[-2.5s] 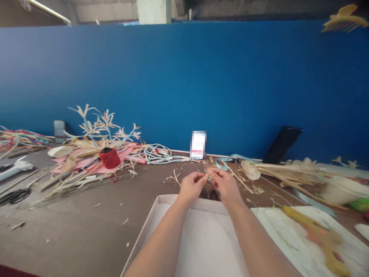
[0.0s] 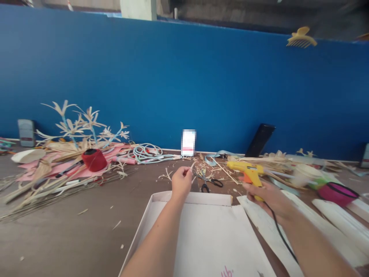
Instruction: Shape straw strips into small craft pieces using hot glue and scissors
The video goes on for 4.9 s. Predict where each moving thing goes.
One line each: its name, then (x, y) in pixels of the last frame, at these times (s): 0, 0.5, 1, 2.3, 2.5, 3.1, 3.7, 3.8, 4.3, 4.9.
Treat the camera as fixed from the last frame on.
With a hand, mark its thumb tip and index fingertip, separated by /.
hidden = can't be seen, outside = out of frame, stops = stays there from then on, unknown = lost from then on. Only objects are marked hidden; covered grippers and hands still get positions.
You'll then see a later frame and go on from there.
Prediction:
yellow hot glue gun: (249, 171) (215, 158) (216, 162) (212, 165) (212, 165) (218, 162) (212, 166) stops
short straw strip: (192, 165) (183, 162) stops
left hand: (191, 170)/(192, 171) (184, 165)/(185, 164) stops
right hand: (243, 183)/(241, 178) (207, 168)/(209, 167) (212, 170)/(211, 172) (208, 174)/(207, 174) (209, 174)/(208, 173) (212, 172)/(210, 170) (208, 174)/(207, 175) stops

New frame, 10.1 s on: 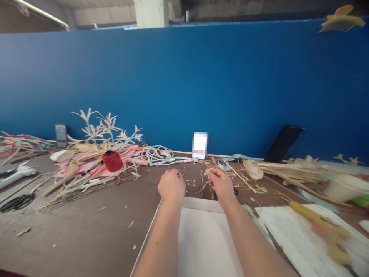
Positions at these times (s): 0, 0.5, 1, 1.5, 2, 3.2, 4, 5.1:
branched straw flower piece: hidden (179, 177) (183, 177) (194, 169) (200, 172) (201, 176) (200, 174) (200, 172)
left hand: (179, 174)/(179, 176) (184, 182)/(177, 183) (182, 183)/(181, 184) (196, 171)/(193, 172) (201, 174)/(201, 171) (201, 179)/(202, 178) stops

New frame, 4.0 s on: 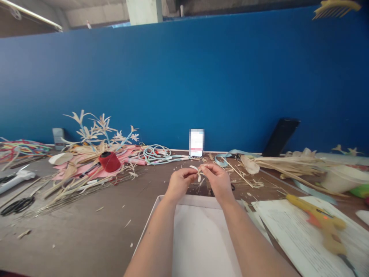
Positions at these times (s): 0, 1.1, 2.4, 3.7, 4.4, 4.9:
right hand: (203, 166)/(201, 166) (202, 167)/(200, 168) (202, 168)/(200, 169) (208, 174)/(203, 171) (199, 187)/(198, 184) (207, 168)/(206, 168)

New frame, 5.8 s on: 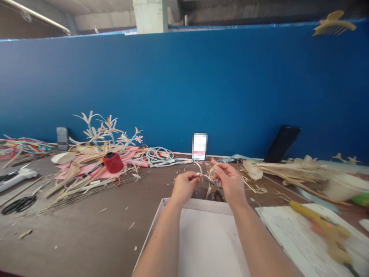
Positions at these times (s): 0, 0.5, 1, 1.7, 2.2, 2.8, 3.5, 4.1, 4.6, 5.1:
short straw strip: (212, 168) (212, 170) (210, 174) (209, 176) (208, 177) (209, 177) (209, 176) (208, 172) stops
right hand: (216, 165)/(215, 165) (213, 167)/(212, 167) (211, 168)/(211, 168) (209, 169)/(209, 168) (208, 170)/(208, 168) (209, 169)/(209, 168) (210, 169)/(210, 169) (209, 170)/(209, 168) (208, 170)/(208, 169) (205, 171)/(205, 170)

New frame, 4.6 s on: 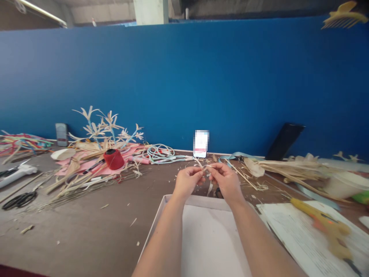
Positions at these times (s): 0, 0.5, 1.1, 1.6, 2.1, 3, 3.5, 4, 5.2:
branched straw flower piece: (202, 168) (202, 167) (203, 168) (202, 167) (201, 167) (200, 169) (195, 168) (190, 172) (190, 171)
left hand: (204, 171)/(205, 170) (201, 171)/(204, 169) (201, 172)/(204, 170) (204, 171)/(206, 169) (207, 171)/(204, 172) (207, 172)/(205, 173) (202, 170)/(202, 168) (205, 173)/(204, 173) (200, 171)/(198, 166)
right hand: (210, 167)/(210, 166) (207, 168)/(207, 167) (208, 168)/(209, 164) (209, 168)/(210, 161) (209, 169)/(210, 158) (207, 169)/(211, 158) (206, 177)/(209, 156) (202, 181)/(201, 160) (206, 171)/(206, 173)

